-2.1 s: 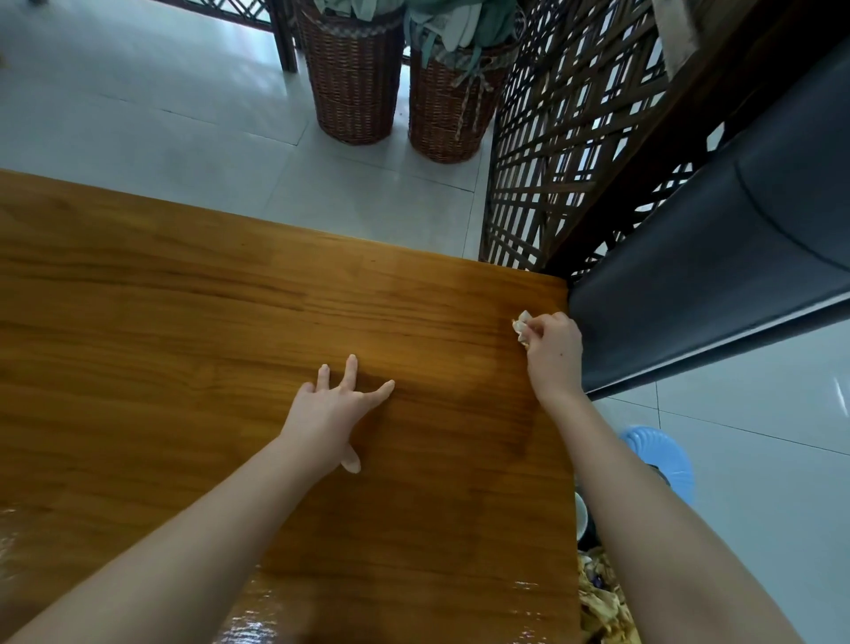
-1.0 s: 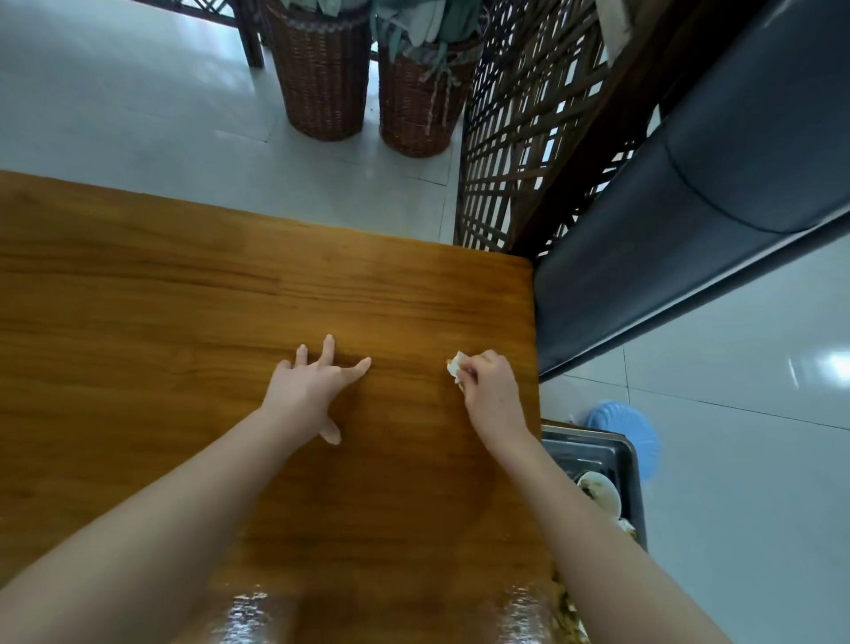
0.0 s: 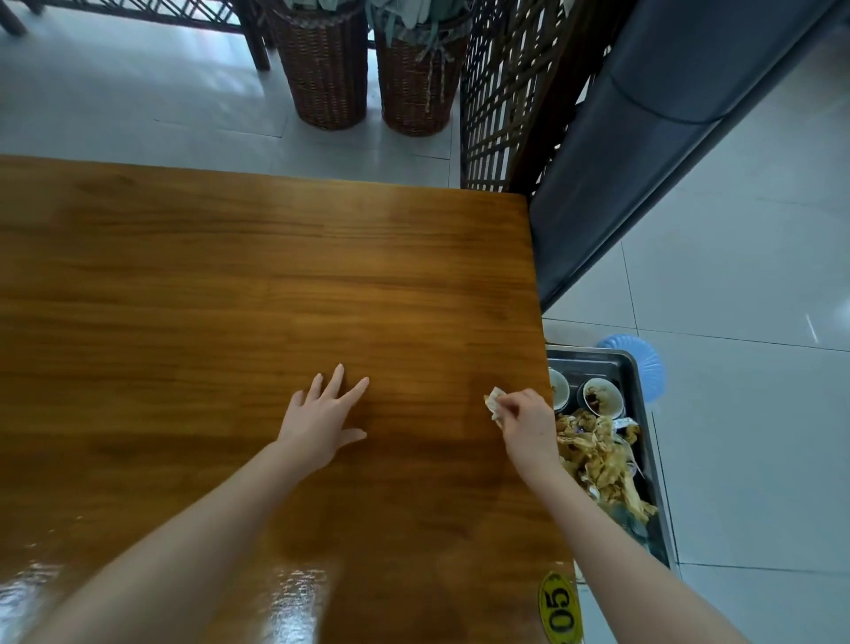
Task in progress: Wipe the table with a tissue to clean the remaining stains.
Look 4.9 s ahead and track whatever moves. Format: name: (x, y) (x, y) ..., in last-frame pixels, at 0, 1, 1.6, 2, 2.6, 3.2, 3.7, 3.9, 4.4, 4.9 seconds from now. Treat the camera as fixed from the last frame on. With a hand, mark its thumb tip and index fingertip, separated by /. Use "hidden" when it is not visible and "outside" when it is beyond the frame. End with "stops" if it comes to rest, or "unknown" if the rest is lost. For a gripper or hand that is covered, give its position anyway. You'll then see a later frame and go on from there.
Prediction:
crumpled white tissue: (495, 404) (502, 379) (439, 398) (443, 482) (490, 506) (551, 510) (616, 481) (624, 472) (600, 463) (600, 463)
left hand: (364, 428)/(366, 370) (336, 499)/(333, 424) (330, 509)/(332, 430) (333, 515)/(337, 446) (314, 611)/(312, 540) (401, 611)/(401, 539) (503, 537)/(496, 476) (513, 521)/(503, 465) (515, 489)/(510, 435) (553, 467)/(552, 416)
right hand: (502, 404)/(495, 406) (507, 386)/(506, 378) (450, 404)/(441, 402) (455, 504)/(445, 498) (508, 580)/(495, 572) (605, 594)/(593, 589) (691, 530)/(678, 523) (702, 510)/(692, 514) (702, 470)/(686, 465) (736, 467)/(722, 464)

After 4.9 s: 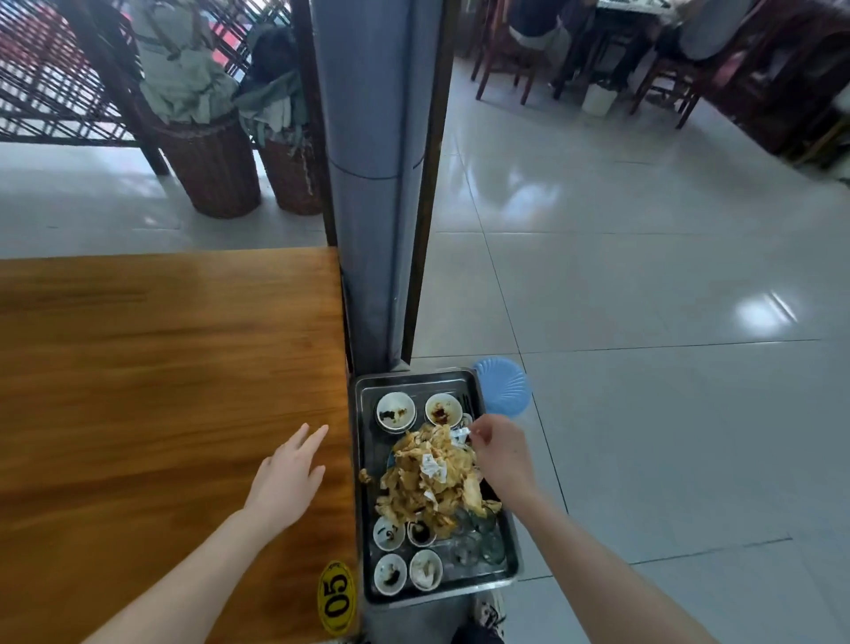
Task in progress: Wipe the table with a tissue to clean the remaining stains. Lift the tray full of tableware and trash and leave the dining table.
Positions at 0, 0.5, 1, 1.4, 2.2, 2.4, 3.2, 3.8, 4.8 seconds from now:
metal tray of dishes and trash: (429, 482) (429, 482) (429, 482) (429, 482) (429, 482) (429, 482) (429, 482) (429, 482) (429, 461)
left hand: (322, 460)/(322, 416) (402, 465)/(382, 430) (409, 633)/(368, 599) outside (528, 595)/(488, 598) (544, 605)/(506, 613) (495, 543)/(470, 569) (463, 586)/(437, 606) (449, 578)/(422, 598)
right hand: (475, 431)/(465, 431) (539, 400)/(537, 406) (509, 453)/(515, 464) (495, 512)/(492, 522) (503, 384)/(498, 389) (513, 392)/(516, 401) (451, 368)/(446, 371) (430, 377)/(406, 369) (418, 381)/(399, 370)

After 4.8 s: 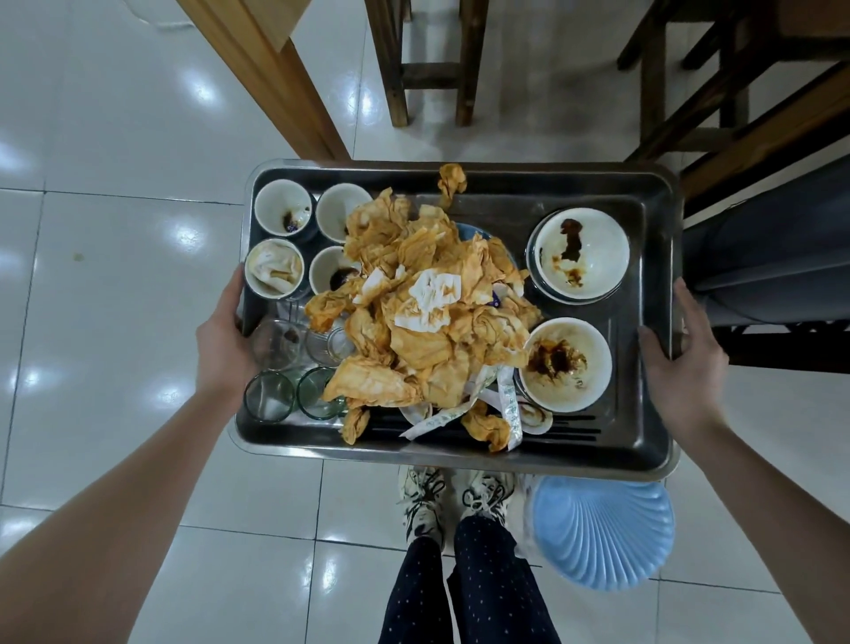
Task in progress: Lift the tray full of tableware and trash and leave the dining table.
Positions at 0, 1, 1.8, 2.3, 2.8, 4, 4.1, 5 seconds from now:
crumpled white tissue: (429, 300) (403, 330) hidden hidden hidden hidden hidden hidden
metal tray of dishes and trash: (458, 319) (437, 352) outside hidden hidden hidden hidden hidden
left hand: (270, 317)/(244, 262) (206, 346)/(176, 287) unknown
right hand: (643, 329)/(682, 280) (674, 360)/(729, 298) unknown

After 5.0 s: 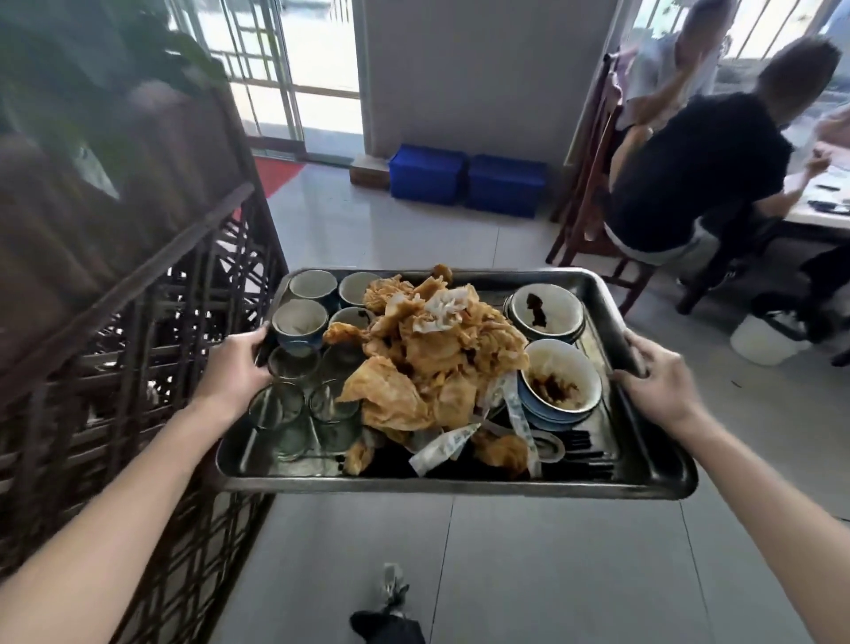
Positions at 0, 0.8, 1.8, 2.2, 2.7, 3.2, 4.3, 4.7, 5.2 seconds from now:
crumpled white tissue: (442, 309) (420, 130) (401, 66) (408, 60) (414, 56) (417, 69) (428, 142) (431, 150) (431, 150)
metal tray of dishes and trash: (449, 374) (418, 153) (399, 76) (409, 66) (412, 61) (414, 71) (425, 148) (428, 155) (427, 155)
left hand: (290, 369)/(270, 327) (339, 150)/(333, 141) (349, 75)/(347, 66) (364, 68)/(362, 59) (374, 61)/(374, 55) (380, 72)/(380, 63) (396, 147)/(399, 139) (400, 154)/(404, 146) (398, 154)/(401, 146)
right hand: (612, 378)/(620, 332) (512, 169)/(519, 149) (456, 91)/(459, 78) (454, 75)/(456, 63) (453, 68)/(457, 61) (451, 79)/(456, 74) (456, 154)/(460, 147) (458, 161)/(463, 155) (458, 161)/(461, 152)

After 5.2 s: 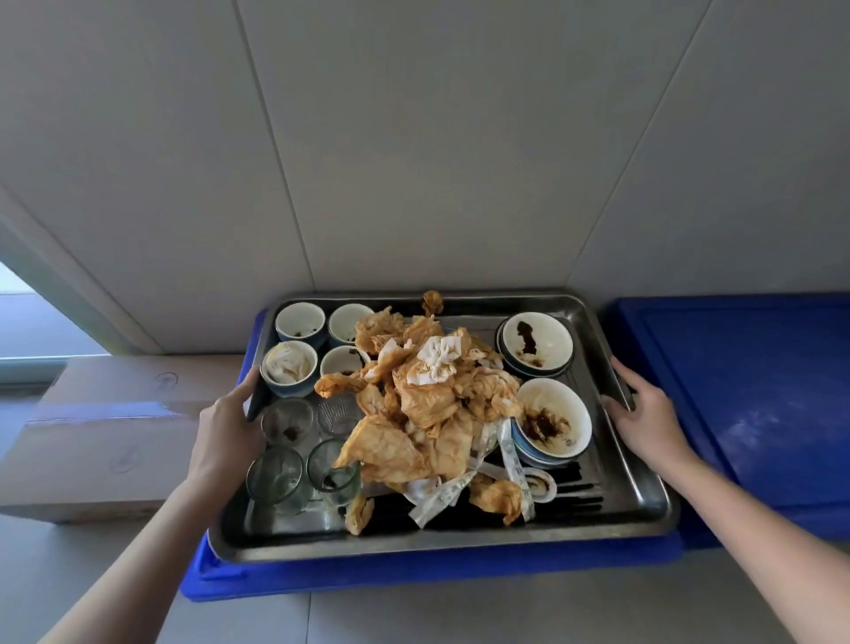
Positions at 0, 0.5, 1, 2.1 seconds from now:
left hand: (253, 417)/(260, 359) (266, 417)/(261, 363) (272, 412)/(262, 365) (249, 370)/(242, 361)
right hand: (598, 400)/(609, 351) (596, 397)/(606, 351) (598, 398)/(609, 355) (610, 374)/(613, 343)

